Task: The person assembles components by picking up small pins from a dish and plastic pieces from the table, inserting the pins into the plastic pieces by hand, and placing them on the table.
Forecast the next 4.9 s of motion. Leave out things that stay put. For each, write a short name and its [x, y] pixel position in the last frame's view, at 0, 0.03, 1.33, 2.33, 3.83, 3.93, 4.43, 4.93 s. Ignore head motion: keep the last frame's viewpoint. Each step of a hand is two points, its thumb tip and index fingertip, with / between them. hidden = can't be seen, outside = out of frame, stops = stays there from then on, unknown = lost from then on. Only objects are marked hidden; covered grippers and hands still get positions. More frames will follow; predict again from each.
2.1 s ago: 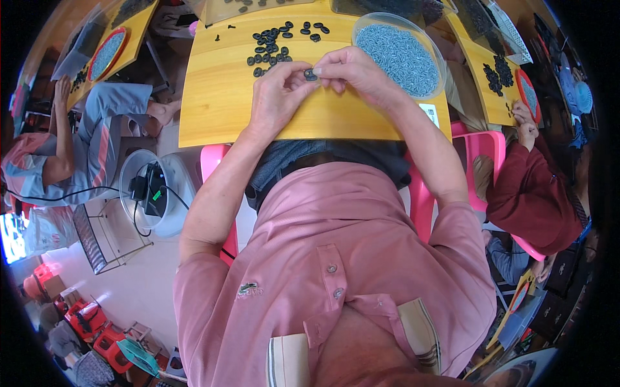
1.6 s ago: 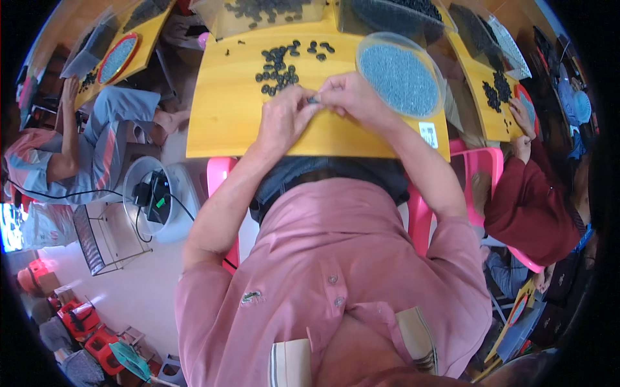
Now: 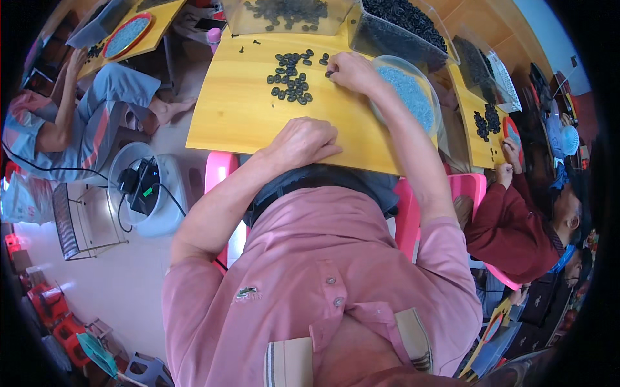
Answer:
small metal spring pin: hidden hidden hidden hidden [375, 87] [357, 91] [325, 103] [322, 103]
left hand: [337, 149]/[325, 141] [337, 148]/[325, 140] [314, 101]/[314, 94] [315, 108]/[316, 100] stops
right hand: [335, 73]/[334, 67] [334, 74]/[334, 68] [325, 100]/[319, 100] [328, 99]/[327, 98] [377, 85]/[376, 84] [364, 86]/[361, 84] [330, 102]/[327, 101] [327, 102]/[324, 104]

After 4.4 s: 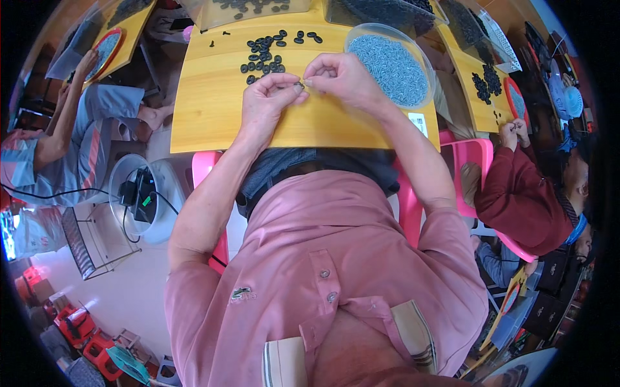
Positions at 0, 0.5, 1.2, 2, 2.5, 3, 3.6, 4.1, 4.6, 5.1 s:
black oval plastic shell: hidden hidden [287, 93] [296, 91] [302, 77] [301, 75] [298, 80] stops
small black plastic plunger: [298, 85] [298, 86] [266, 63] [287, 76] [291, 80] stops
left hand: [297, 88]/[297, 79] [298, 88]/[297, 80] [267, 68]/[264, 60] [284, 78]/[283, 70] [288, 80]/[288, 74] [288, 81]/[289, 75] [290, 83]/[290, 75] [290, 84]/[290, 78] [291, 83]/[290, 77] [297, 90]/[297, 72]
right hand: [310, 81]/[307, 80] [306, 81]/[305, 84] [310, 77]/[306, 72] [300, 91]/[301, 86] [305, 75]/[301, 71] [306, 77]/[300, 71] [305, 79]/[299, 75] [303, 79]/[301, 76] [302, 79]/[300, 76] [309, 78]/[304, 74]

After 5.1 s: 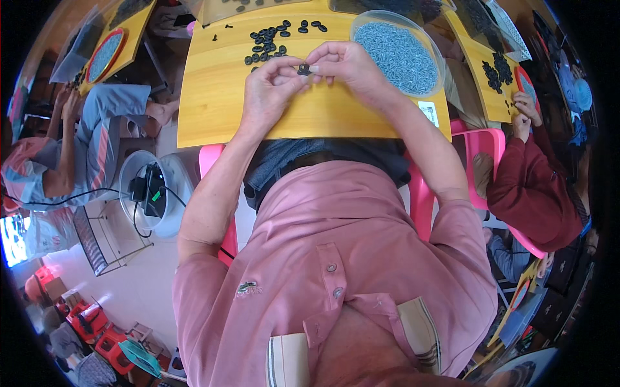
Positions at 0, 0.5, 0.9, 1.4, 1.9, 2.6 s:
black oval plastic shell: [303, 70] [307, 76] [306, 78] [319, 82] hidden hidden
left hand: [303, 80]/[302, 62] [312, 87]/[308, 67] [311, 85]/[304, 71] [309, 89]/[304, 70] [322, 103]/[319, 100] [401, 253]/[417, 244]
right hand: [314, 68]/[309, 63] [315, 75]/[315, 69] [313, 75]/[313, 70] [324, 77]/[321, 75] [294, 16]/[294, 4] [323, 57]/[319, 36]

